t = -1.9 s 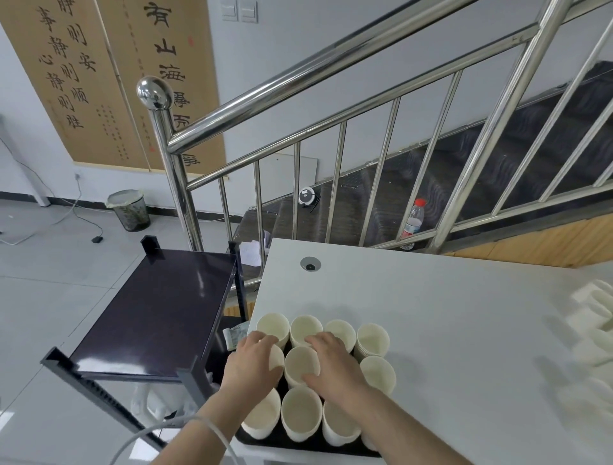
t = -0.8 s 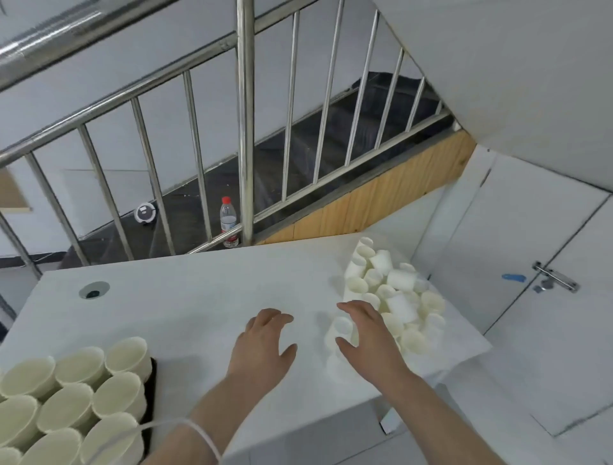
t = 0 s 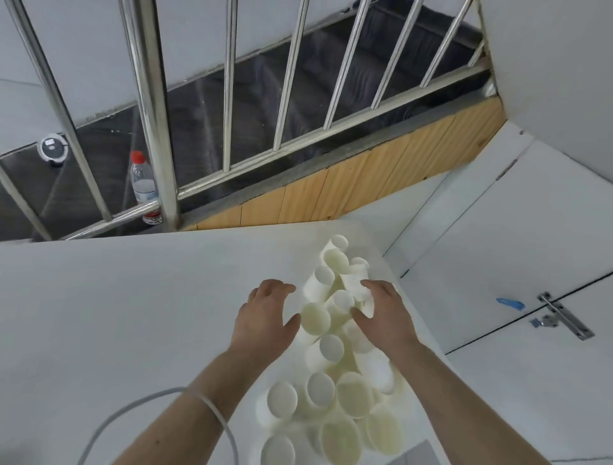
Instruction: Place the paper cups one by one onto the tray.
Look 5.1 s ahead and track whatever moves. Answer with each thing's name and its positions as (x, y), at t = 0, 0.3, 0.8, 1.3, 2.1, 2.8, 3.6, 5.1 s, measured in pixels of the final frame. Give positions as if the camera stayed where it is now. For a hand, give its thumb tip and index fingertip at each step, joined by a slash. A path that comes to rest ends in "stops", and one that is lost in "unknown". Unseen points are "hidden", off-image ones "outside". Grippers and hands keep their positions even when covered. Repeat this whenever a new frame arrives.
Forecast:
white paper cup: (355, 283) (356, 277) (351, 266) (312, 265) (254, 303) (251, 295) hidden (232, 320)
white paper cup: (319, 284) (319, 284) (319, 284) (317, 283) (314, 282) (305, 285) (283, 278) (272, 317)
left hand: (298, 309)/(293, 281) (304, 295)/(298, 271) (300, 287)/(294, 265) (314, 287)/(294, 254) (259, 318)/(243, 292) (269, 302)/(241, 272) (290, 294)/(280, 257) (240, 335)/(228, 289)
right hand: (352, 306)/(362, 277) (350, 286)/(365, 261) (343, 272)/(355, 252) (301, 270)/(314, 240) (315, 284)/(312, 265) (305, 283)/(305, 264) (286, 273)/(283, 264) (270, 331)/(261, 284)

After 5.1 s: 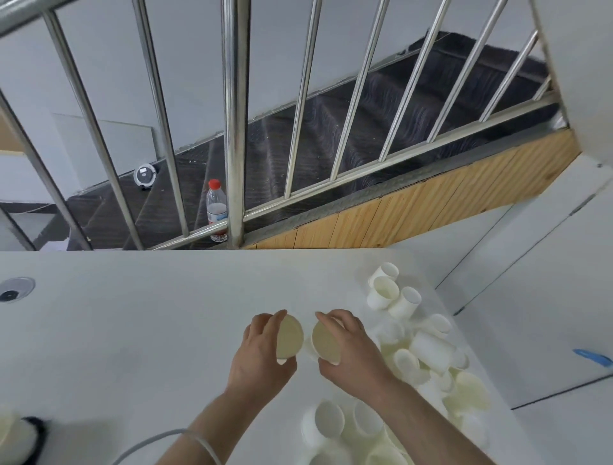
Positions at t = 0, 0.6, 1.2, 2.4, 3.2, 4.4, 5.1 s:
white paper cup: (287, 337) outside outside outside hidden hidden hidden
white paper cup: (325, 340) outside outside outside outside hidden hidden
white paper cup: (324, 423) (324, 423) (324, 423) (324, 423) (324, 423) (324, 423) (304, 416)
left hand: (292, 354)/(284, 307) outside outside outside outside (293, 449)/(295, 399) (281, 431)/(272, 381)
right hand: (321, 354)/(315, 306) outside outside outside outside outside/(347, 412) (310, 413)/(311, 383)

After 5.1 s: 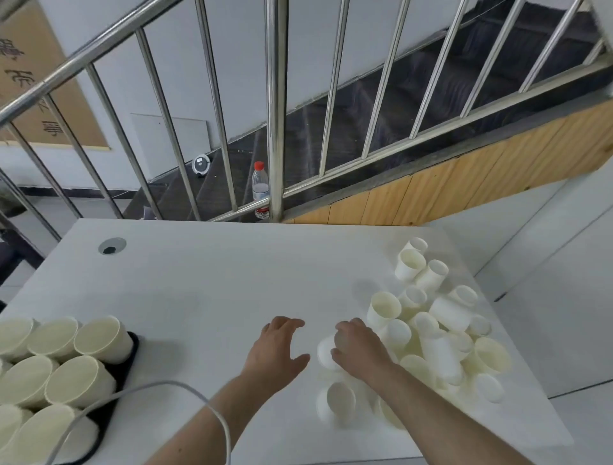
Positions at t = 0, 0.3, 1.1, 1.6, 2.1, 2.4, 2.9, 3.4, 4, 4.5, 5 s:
white paper cup: (330, 352) (318, 316) (289, 356) (289, 364) hidden hidden hidden (291, 354) (294, 333) (278, 345) (165, 454)
white paper cup: (336, 403) (336, 403) (333, 401) (331, 376) (330, 331) (321, 334) (332, 343) (328, 350) (324, 340) (318, 348) (234, 437)
left hand: (309, 348)/(303, 313) (321, 341)/(299, 291) (286, 370)/(289, 329) (298, 381)/(290, 332) (330, 348)/(313, 304) (327, 348)/(321, 304) (311, 368)/(300, 319) (285, 364)/(292, 328) (295, 343)/(298, 305) (282, 356)/(285, 314) (172, 463)/(181, 399)
right hand: (335, 345)/(337, 325) (331, 303)/(327, 290) (335, 404)/(326, 362) (338, 374)/(327, 349) (344, 317)/(336, 313) (325, 323)/(328, 314) (350, 344)/(338, 335) (335, 352)/(335, 325) (325, 351)/(322, 314) (320, 361)/(316, 318) (241, 451)/(237, 389)

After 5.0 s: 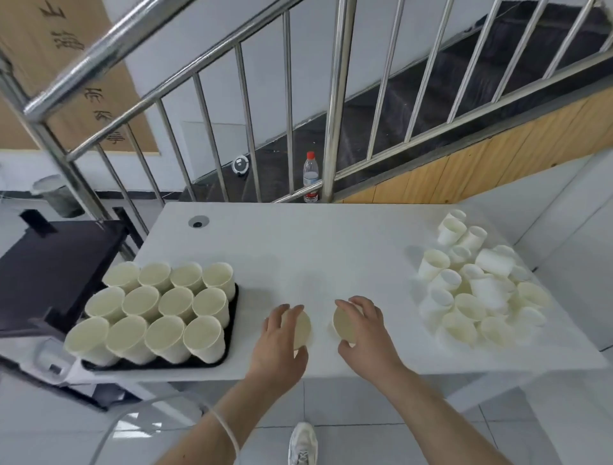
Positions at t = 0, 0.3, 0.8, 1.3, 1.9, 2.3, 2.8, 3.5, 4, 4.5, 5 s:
white paper cup: (300, 330) (234, 338) (114, 299) (137, 268) (178, 273) (185, 278) stops
white paper cup: (343, 324) (283, 325) (179, 292) (203, 267) (208, 275) (212, 280) stops
left hand: (300, 343)/(299, 302) (237, 350)/(230, 306) (115, 306)/(103, 269) (135, 275)/(131, 242) (176, 278)/(178, 247) (182, 279)/(182, 256) (181, 277)/(181, 255) (203, 290)/(211, 263) (313, 302)/(313, 274) (389, 281)/(387, 255) (407, 255)/(404, 235)
right hand: (345, 338)/(336, 298) (284, 341)/(271, 300) (172, 302)/(164, 264) (193, 276)/(193, 241) (198, 277)/(199, 249) (196, 281)/(211, 258) (197, 278)/(215, 254) (221, 284)/(239, 259) (344, 300)/(353, 273) (423, 288)/(428, 263) (436, 265)/(442, 243)

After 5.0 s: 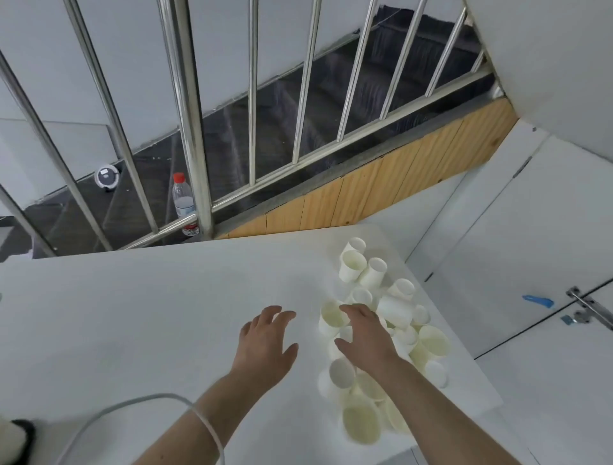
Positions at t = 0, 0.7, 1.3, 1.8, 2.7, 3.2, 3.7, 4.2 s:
white paper cup: (333, 316) (318, 311) (276, 326) (291, 315) (321, 268) (321, 268) (297, 296) (275, 301)
white paper cup: (342, 339) (342, 339) (339, 342) (337, 344) (310, 303) (310, 315) (311, 324) (308, 330)
left hand: (296, 338)/(293, 305) (272, 331)/(265, 303) (258, 342)/(248, 313) (280, 341)/(280, 304) (311, 318)/(295, 286) (313, 329)/(305, 291) (274, 342)/(276, 311) (269, 344)/(269, 309)
right hand: (336, 335)/(341, 302) (316, 318)/(312, 293) (280, 330)/(280, 297) (337, 338)/(338, 317) (323, 295)/(314, 295) (322, 311)/(313, 305) (315, 323)/(314, 300) (311, 341)/(302, 307)

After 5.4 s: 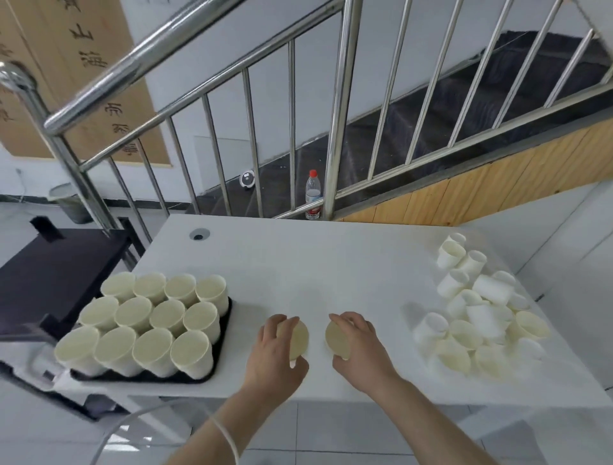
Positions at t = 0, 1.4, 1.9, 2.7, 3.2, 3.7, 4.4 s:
white paper cup: (297, 341) (106, 336) (117, 336) (149, 344) hidden hidden hidden
white paper cup: (338, 338) (159, 346) (160, 345) (187, 352) hidden hidden hidden
white paper cup: (492, 290) (492, 290) (492, 290) (492, 290) (492, 290) (492, 290) (485, 274)
left hand: (300, 354)/(296, 313) (155, 351)/(159, 317) (162, 343)/(163, 308) (361, 348)/(364, 317) (434, 322)/(434, 297) (448, 291)/(449, 272) (462, 283)/(457, 257)
right hand: (339, 352)/(330, 310) (172, 357)/(178, 320) (178, 352)/(182, 317) (394, 351)/(391, 322) (461, 334)/(462, 307) (491, 292)/(509, 270) (487, 274)/(495, 258)

